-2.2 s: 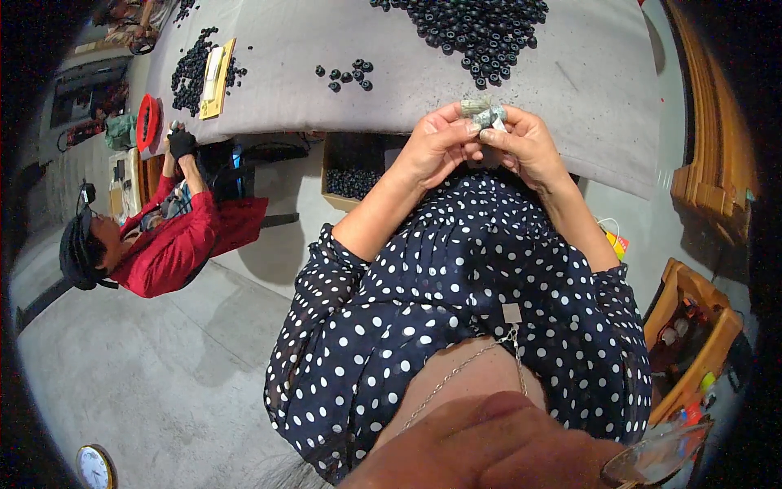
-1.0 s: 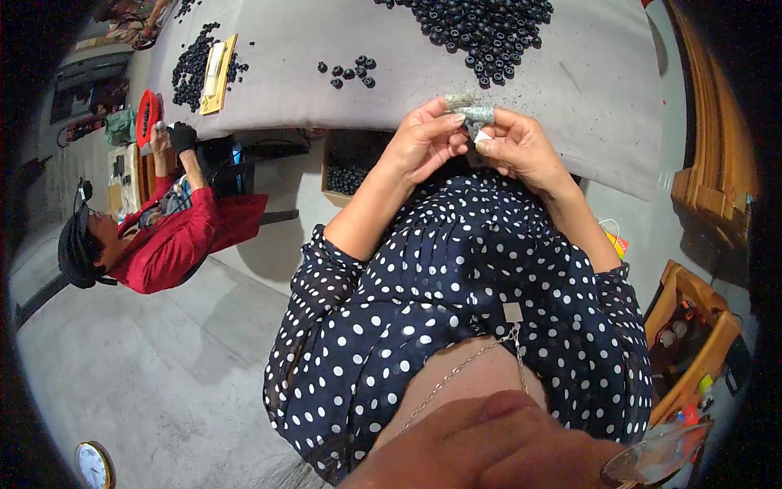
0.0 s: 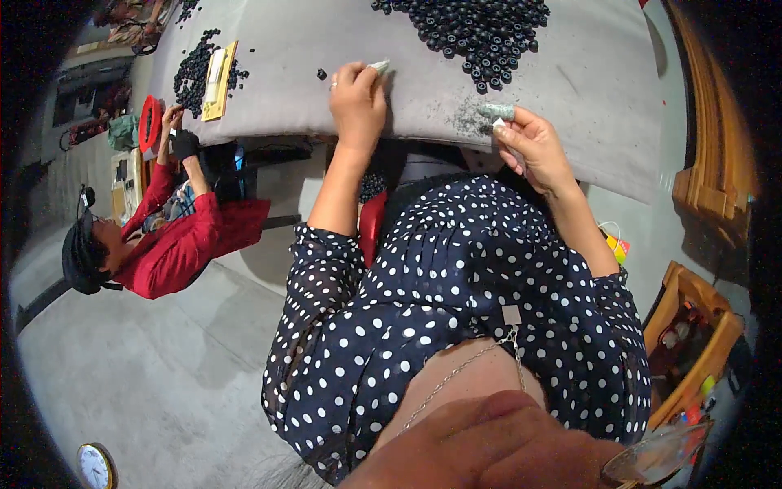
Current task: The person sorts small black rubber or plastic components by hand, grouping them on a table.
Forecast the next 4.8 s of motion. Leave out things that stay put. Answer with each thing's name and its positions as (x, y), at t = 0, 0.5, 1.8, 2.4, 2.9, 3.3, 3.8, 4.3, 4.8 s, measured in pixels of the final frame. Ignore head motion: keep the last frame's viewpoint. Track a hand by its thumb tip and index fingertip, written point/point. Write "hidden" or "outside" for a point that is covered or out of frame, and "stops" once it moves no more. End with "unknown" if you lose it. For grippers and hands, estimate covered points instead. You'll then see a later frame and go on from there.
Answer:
small white-handled trimming blade: (499, 126) (502, 122) (484, 131) (483, 134) (487, 130) (483, 135) (483, 138) (483, 137) (495, 132)
small black rubber ring: (419, 105) (375, 85) stops
small black rubber ring: hidden (472, 68) (469, 123) (471, 123) (474, 125) (473, 124) (472, 124) (473, 125) (483, 128)
left hand: (387, 80)/(384, 73) (470, 74)/(465, 65) (462, 114)/(470, 108) (462, 113)/(471, 107) (463, 118)/(470, 115) (460, 116)/(468, 111) (460, 117)/(468, 112) (462, 118)/(469, 112) (472, 131)/(480, 120)
right hand: (497, 127)/(488, 121) (500, 124)/(489, 115) (481, 138)/(470, 123) (482, 140)/(470, 127) (485, 135)/(474, 127) (480, 142)/(472, 132) (480, 143)/(470, 128) (482, 141)/(472, 128) (483, 138)/(478, 131)

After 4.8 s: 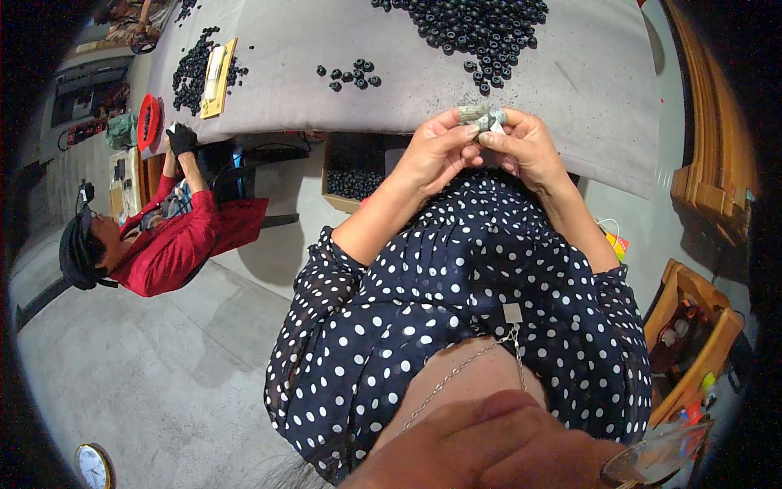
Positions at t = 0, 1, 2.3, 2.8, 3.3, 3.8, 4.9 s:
small black rubber ring: (484, 122) (385, 77) (385, 77) (385, 77) (385, 77) (385, 77) hidden
small black rubber ring: hidden (475, 71) (472, 116) (473, 122) (475, 121) (473, 120) hidden
left hand: (473, 126)/(481, 116) (469, 76)/(470, 66) (461, 110)/(469, 102) (465, 114)/(473, 104) (466, 115)/(477, 102) (462, 114)/(472, 103) (437, 162)/(434, 150)
right hand: (484, 133)/(478, 126) (500, 124)/(489, 112) (480, 139)/(469, 117) (481, 137)/(470, 126) (487, 134)/(476, 123) (484, 143)/(472, 120) (500, 133)/(491, 115)

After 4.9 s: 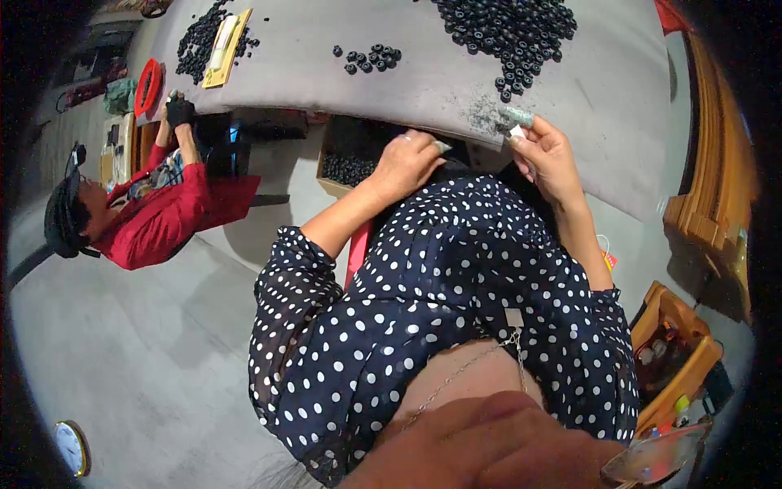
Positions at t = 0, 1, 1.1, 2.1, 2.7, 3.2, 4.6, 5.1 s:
small white-handled trimming blade: (517, 133) (529, 129) (530, 131) (508, 122) (522, 119) (529, 124) (545, 124) (549, 128)
left hand: (440, 159)/(440, 146) (430, 109)/(433, 97) (431, 109)/(434, 97) (454, 132)/(458, 120) (443, 124)/(434, 93) (464, 142)/(455, 104) (442, 92)/(440, 75) (505, 84)/(500, 73)
right hand: (511, 139)/(503, 120) (522, 142)/(517, 130) (522, 142)/(517, 131) (503, 133)/(496, 107) (521, 125)/(512, 106) (527, 129)/(519, 112) (542, 131)/(533, 113) (546, 133)/(537, 114)

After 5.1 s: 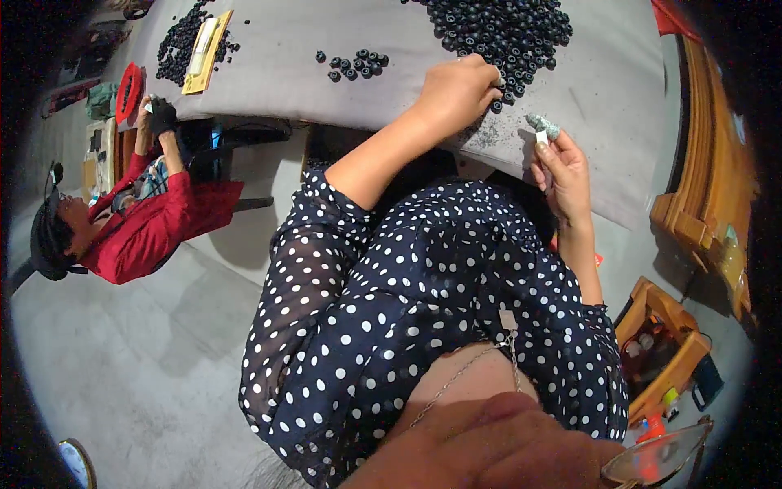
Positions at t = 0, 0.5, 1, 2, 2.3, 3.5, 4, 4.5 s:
small white-handled trimming blade: (541, 138) (539, 136) (511, 134) (473, 155) (472, 156) (470, 161) stops
small black rubber ring: hidden hidden (452, 124) (454, 135) (452, 134) (458, 144) stops
left hand: (498, 92)/(492, 80) (467, 93)/(467, 82) (444, 113)/(460, 110) (442, 123)/(458, 113) (441, 126)/(455, 113) (447, 136)/(463, 118) stops
right hand: (538, 144)/(530, 123) (536, 141)/(528, 128) (511, 139)/(501, 126) (475, 161)/(462, 139) (471, 166)/(461, 144) (471, 167)/(457, 154) (475, 162)/(462, 146) (475, 167)/(463, 149)

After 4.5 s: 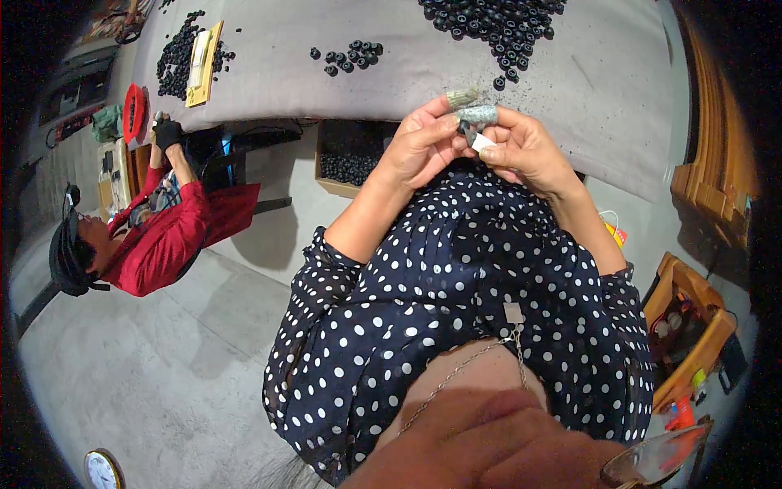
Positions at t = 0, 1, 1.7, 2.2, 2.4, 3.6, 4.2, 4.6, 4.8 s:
small white-handled trimming blade: (480, 142) (483, 137) (550, 114) (532, 116) (508, 121) (493, 123) (493, 130) (501, 121) (532, 116)
small black rubber ring: (464, 126) (465, 123) (384, 39) stops
small black rubber ring: (499, 83) (499, 83) (499, 83) (479, 90) (472, 93) (479, 110) (479, 116) (453, 99) (437, 89)
left hand: (454, 119)/(471, 98) (454, 118)/(467, 93) (493, 77)/(488, 64) (485, 89)/(485, 86) (459, 87)/(466, 84) (466, 105)/(479, 97) (466, 106)/(478, 93) (455, 99)/(458, 84) (406, 66)/(406, 58)
right hand: (481, 146)/(468, 129) (483, 142)/(471, 121) (549, 120)/(539, 103) (529, 123)/(520, 101) (510, 128)/(499, 100) (495, 127)/(479, 114) (494, 135)/(478, 119) (502, 129)/(488, 112) (530, 124)/(518, 106)

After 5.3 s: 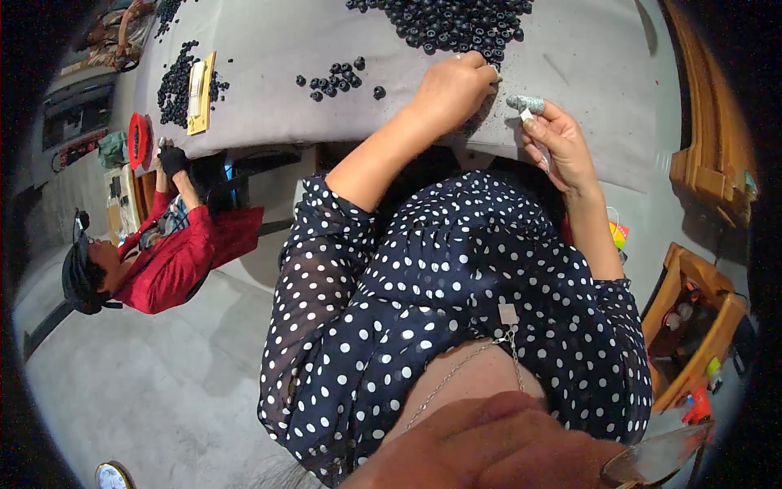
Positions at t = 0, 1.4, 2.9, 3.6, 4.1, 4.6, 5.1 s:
small white-handled trimming blade: (527, 116) (467, 135) (466, 144) stops
small black rubber ring: (495, 83) (453, 120) (452, 135) stops
left hand: (490, 90)/(490, 79) (438, 114)/(453, 107) (441, 127)/(455, 108) stops
right hand: (526, 121)/(517, 111) (465, 140)/(458, 125) (466, 150)/(453, 138) stops

